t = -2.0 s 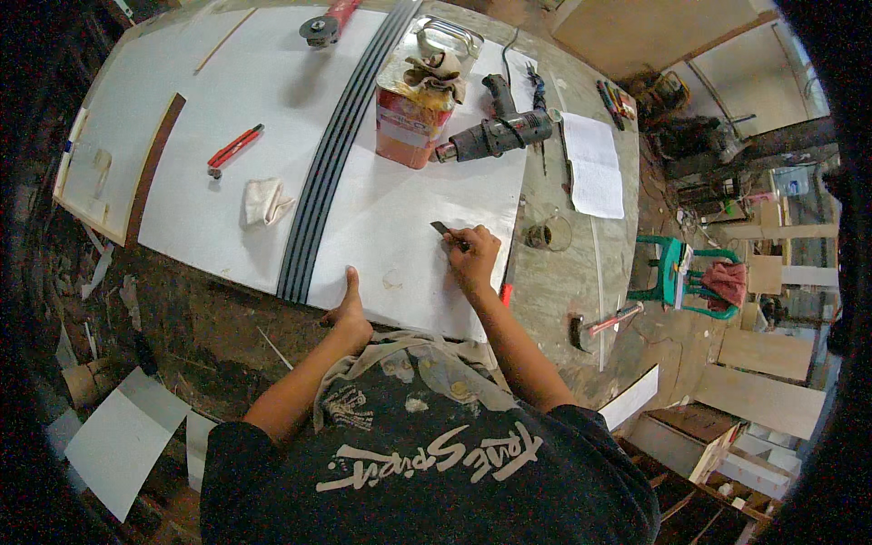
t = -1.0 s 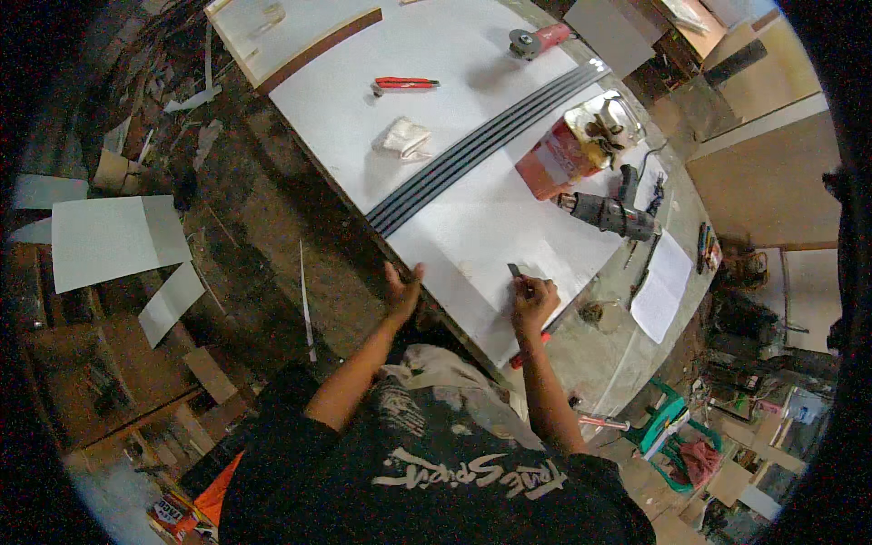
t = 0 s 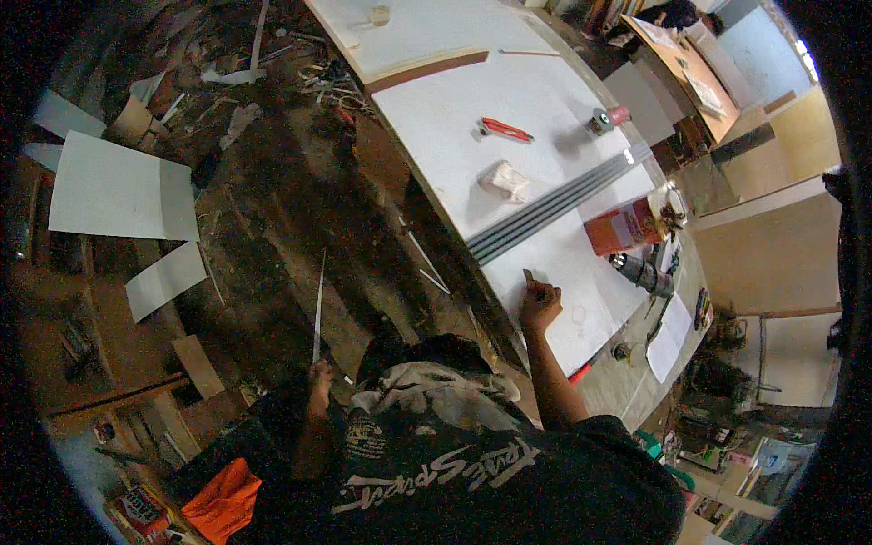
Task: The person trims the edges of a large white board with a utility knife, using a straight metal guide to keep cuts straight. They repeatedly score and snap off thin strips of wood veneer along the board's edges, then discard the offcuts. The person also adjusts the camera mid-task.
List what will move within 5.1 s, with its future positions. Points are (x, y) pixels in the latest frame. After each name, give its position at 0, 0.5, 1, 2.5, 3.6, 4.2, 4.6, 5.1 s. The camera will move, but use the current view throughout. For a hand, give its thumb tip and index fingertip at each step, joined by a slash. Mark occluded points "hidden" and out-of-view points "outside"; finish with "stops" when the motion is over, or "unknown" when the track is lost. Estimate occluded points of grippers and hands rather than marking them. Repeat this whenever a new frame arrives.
flat dark metal blade: (530, 279) (481, 233) (443, 195) (435, 203) (426, 206) (444, 186) (448, 194) (460, 213)
left hand: (331, 371)/(324, 376) (322, 359)/(319, 364) (340, 230)/(335, 219) (430, 176)/(434, 149) (427, 158)/(433, 150) (424, 155)/(434, 149) (425, 158)/(436, 150) (427, 171)/(440, 155)
right hand: (530, 284)/(533, 285) (486, 236)/(487, 234) (446, 198)/(451, 196) (437, 207)/(440, 200) (430, 212)/(430, 206) (448, 196)/(450, 191) (450, 203)/(456, 199) (452, 219)/(457, 217)

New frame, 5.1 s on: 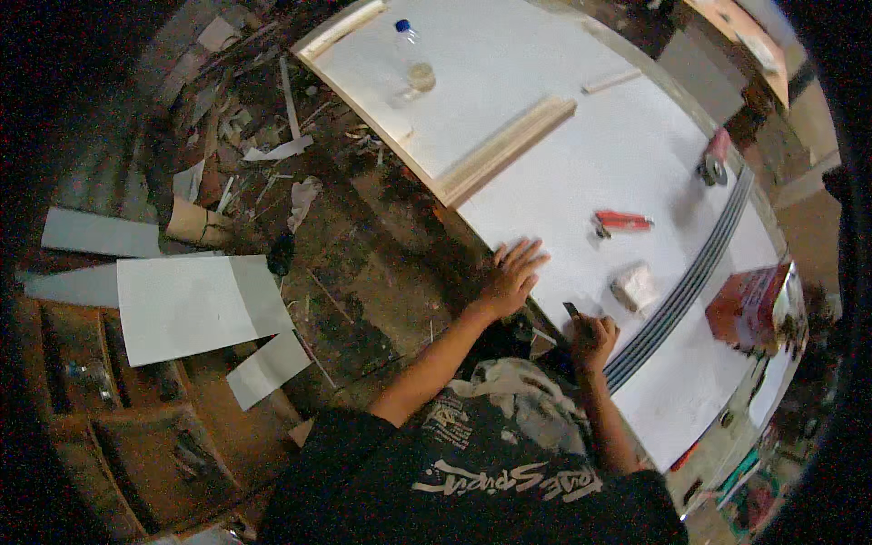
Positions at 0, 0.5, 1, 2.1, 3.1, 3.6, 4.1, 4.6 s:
flat dark metal blade: (575, 315) (564, 312) (572, 265) (391, 110) (383, 92) (379, 80) (383, 79) (376, 84)
left hand: (533, 279)/(544, 256) (433, 346)/(423, 328) (401, 344)/(392, 342) (324, 281)/(322, 286) (354, 90)/(360, 81) (352, 87)/(358, 79) stops
right hand: (567, 324)/(573, 321) (564, 320)/(569, 315) (579, 267)/(578, 274) (394, 110)/(397, 110) (386, 92)/(388, 91) (380, 83)/(380, 81) (386, 79)/(388, 77) (382, 85)/(383, 82)

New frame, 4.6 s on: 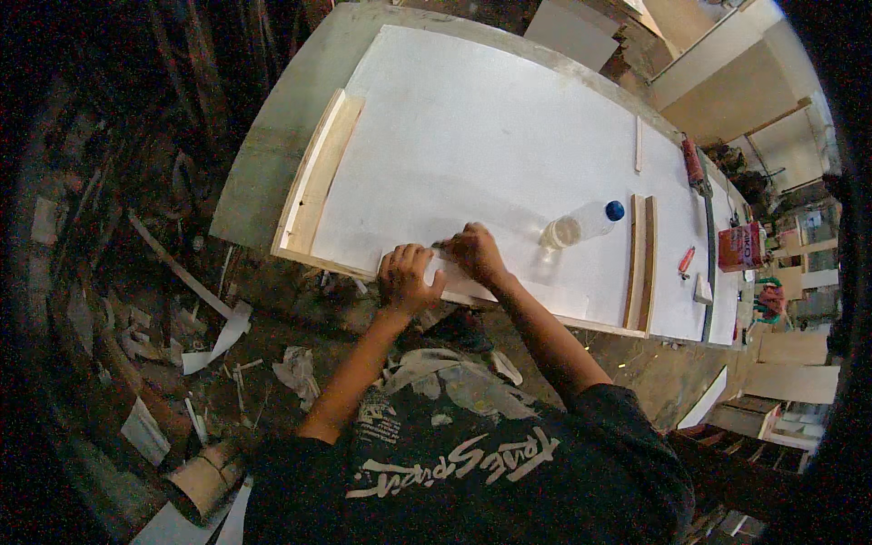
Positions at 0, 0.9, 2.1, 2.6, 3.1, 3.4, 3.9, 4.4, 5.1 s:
flat dark metal blade: (440, 245) (466, 249) (498, 268) (491, 269) (495, 267) (463, 261) (410, 253) stops
left hand: (438, 272)/(429, 253) (439, 272)/(430, 253) (430, 277)/(443, 255) (393, 289)/(381, 270) (399, 292)/(382, 269) (398, 291)/(381, 271) (385, 287)/(372, 275) (381, 281)/(367, 270) (378, 274)/(368, 262)
right hand: (453, 244)/(449, 239) (474, 250)/(475, 249) (502, 272)/(502, 271) (498, 274)/(496, 270) (492, 274)/(491, 271) (469, 268)/(467, 265) (423, 263)/(418, 255) (416, 255)/(411, 247) (416, 254)/(414, 250)

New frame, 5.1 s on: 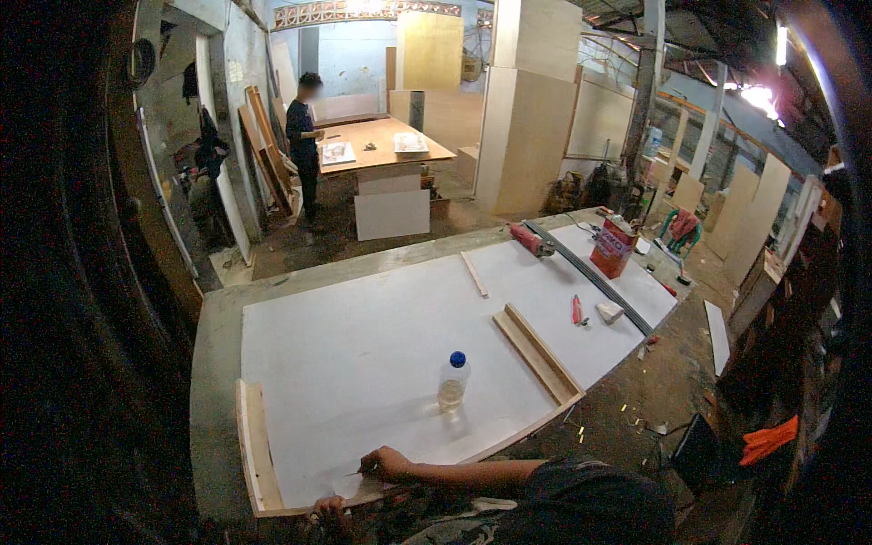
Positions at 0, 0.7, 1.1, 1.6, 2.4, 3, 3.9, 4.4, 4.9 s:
flat dark metal blade: (356, 473) (341, 482) (335, 487) (381, 453) (591, 440) (673, 334) (580, 386) (572, 413) (586, 389)
left hand: (348, 501)/(335, 496) (362, 506)/(346, 501) (371, 506)/(354, 500) (393, 512)/(369, 505) (530, 460)/(518, 427) (547, 456)/(542, 429) (541, 416)/(536, 413) (555, 419)/(553, 420) (572, 422)/(565, 408)
right hand: (365, 473)/(362, 471) (350, 478)/(351, 474) (342, 484)/(344, 481) (391, 452)/(390, 451) (594, 445)/(594, 438) (675, 336)/(674, 338) (577, 387)/(581, 386) (570, 413)/(575, 416) (583, 388)/(584, 387)

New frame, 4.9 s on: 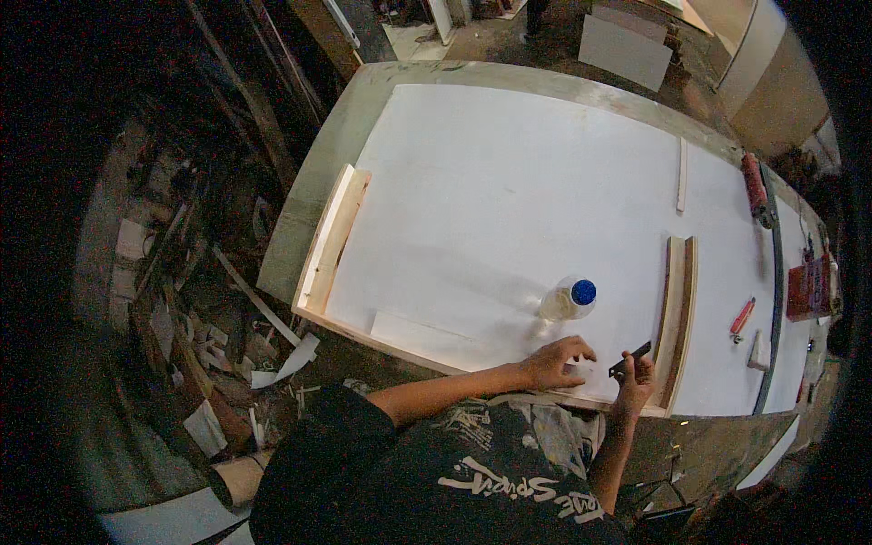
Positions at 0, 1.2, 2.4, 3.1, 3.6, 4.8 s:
flat dark metal blade: (629, 360) (629, 364) (644, 377) (648, 384) (652, 386) (664, 489)
left hand: (581, 381)/(590, 360) (532, 398)/(564, 367) (555, 408)/(580, 380) (348, 290)/(310, 271) (352, 295)/(327, 283) (338, 314)/(300, 289)
right hand: (627, 357)/(631, 356) (627, 365)/(628, 369) (639, 383)/(641, 383) (642, 391)/(647, 390) (648, 394)/(651, 394) (668, 478)/(668, 481)

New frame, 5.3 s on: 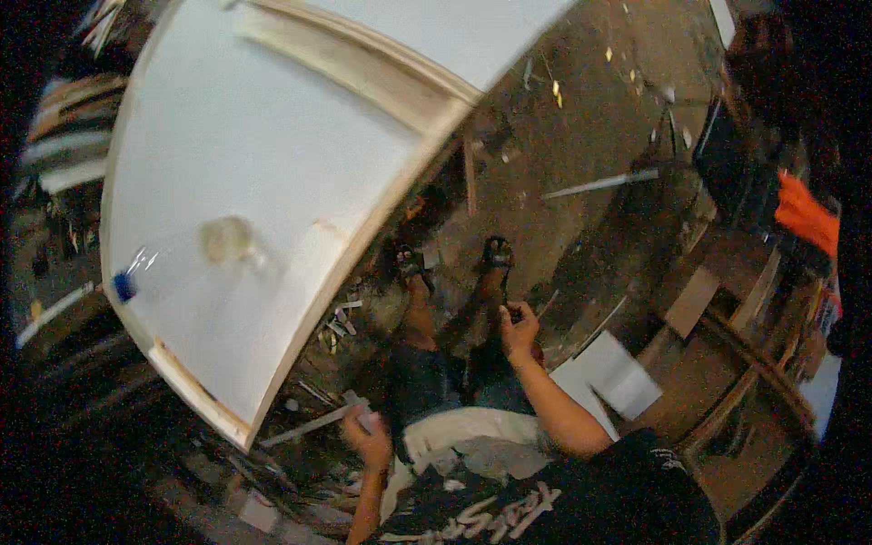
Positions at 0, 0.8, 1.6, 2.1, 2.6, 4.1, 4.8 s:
flat dark metal blade: (505, 305) hidden hidden (415, 426) hidden (130, 425) (122, 396)
brown plywood panel: hidden (558, 150) (356, 145) (194, 216) stops
left hand: (374, 412)/(357, 404) (552, 195)/(538, 169) (338, 202)/(344, 199) (308, 276)/(304, 268) (280, 291)/(268, 293) (143, 333)/(141, 326) (212, 413)/(217, 410)
right hand: (502, 306)/(508, 305) (589, 174)/(580, 169) (529, 331)/(529, 332) (404, 327)/(408, 319) (302, 295)/(307, 292) (128, 423)/(131, 423) (119, 393)/(124, 394)

